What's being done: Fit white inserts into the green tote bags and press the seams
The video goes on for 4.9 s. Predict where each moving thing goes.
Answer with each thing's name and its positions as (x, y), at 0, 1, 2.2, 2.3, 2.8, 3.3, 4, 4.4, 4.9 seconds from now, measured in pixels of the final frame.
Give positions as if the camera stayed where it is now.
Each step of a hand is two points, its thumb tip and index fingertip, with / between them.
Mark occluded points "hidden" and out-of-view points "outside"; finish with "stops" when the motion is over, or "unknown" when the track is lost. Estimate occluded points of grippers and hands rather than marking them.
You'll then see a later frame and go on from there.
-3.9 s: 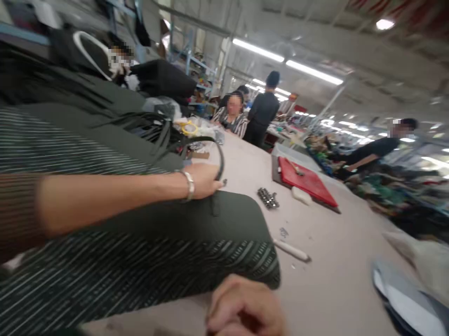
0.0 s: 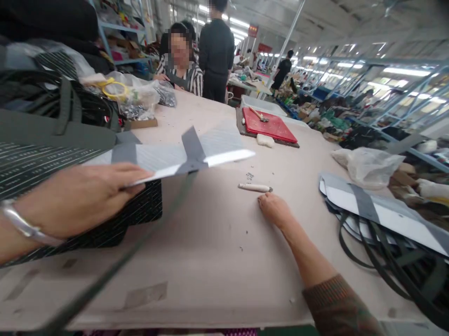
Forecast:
green tote bag panel with white backing: (172, 161) (166, 222) (160, 225) (160, 225) (176, 225) (171, 224) (164, 226) stops
white hand tool with metal tip: (255, 188) (255, 188) (255, 188) (255, 188) (257, 188) (178, 212) (181, 207) (179, 207) (187, 195)
left hand: (136, 197)/(158, 191) (179, 279)/(175, 244) unknown
right hand: (256, 206)/(259, 203) (177, 225)/(177, 225) (257, 192)/(260, 184) (256, 192)/(258, 187) (259, 196)/(257, 195) (179, 220)/(185, 223) (176, 219)/(185, 221) (178, 220)/(183, 222) (194, 196)/(195, 191)

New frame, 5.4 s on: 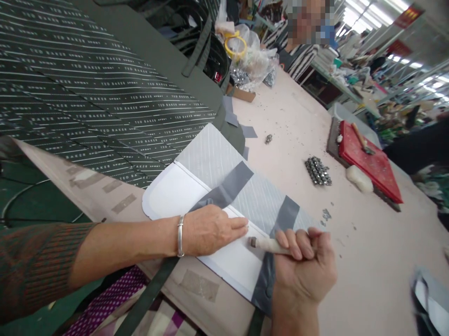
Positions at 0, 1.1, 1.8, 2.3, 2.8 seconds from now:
green tote bag panel with white backing: (235, 219) (228, 213) stops
white hand tool with metal tip: (288, 247) (281, 230) (278, 228) (247, 197) (238, 195)
left hand: (232, 235)/(243, 231) (232, 236)/(244, 232) (231, 238)/(242, 233) (228, 237)/(233, 231) (228, 237)/(229, 235)
right hand: (324, 231)/(315, 236) (314, 217)/(293, 215) (288, 213)/(273, 218) (235, 172)/(232, 189) (224, 181)/(222, 197)

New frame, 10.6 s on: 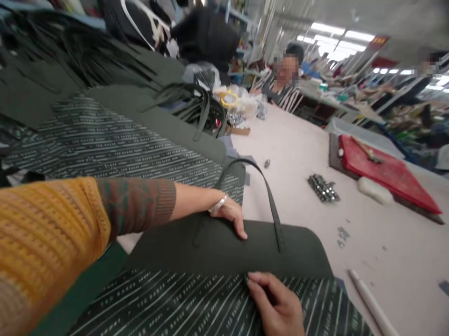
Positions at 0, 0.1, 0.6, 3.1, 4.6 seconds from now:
green tote bag panel with white backing: (221, 280) (224, 289) (228, 285) (241, 238) (245, 247)
small metal washer: hidden hidden hidden (350, 237) (254, 247)
left hand: (247, 248)/(239, 248) (245, 243)/(240, 249) (248, 244)/(243, 250) (219, 271)/(248, 263) (246, 315)/(246, 298)
right hand: (250, 290)/(247, 291) (252, 289)/(247, 288) (251, 285)/(246, 286) (351, 243)/(352, 252) (256, 249)/(256, 247)

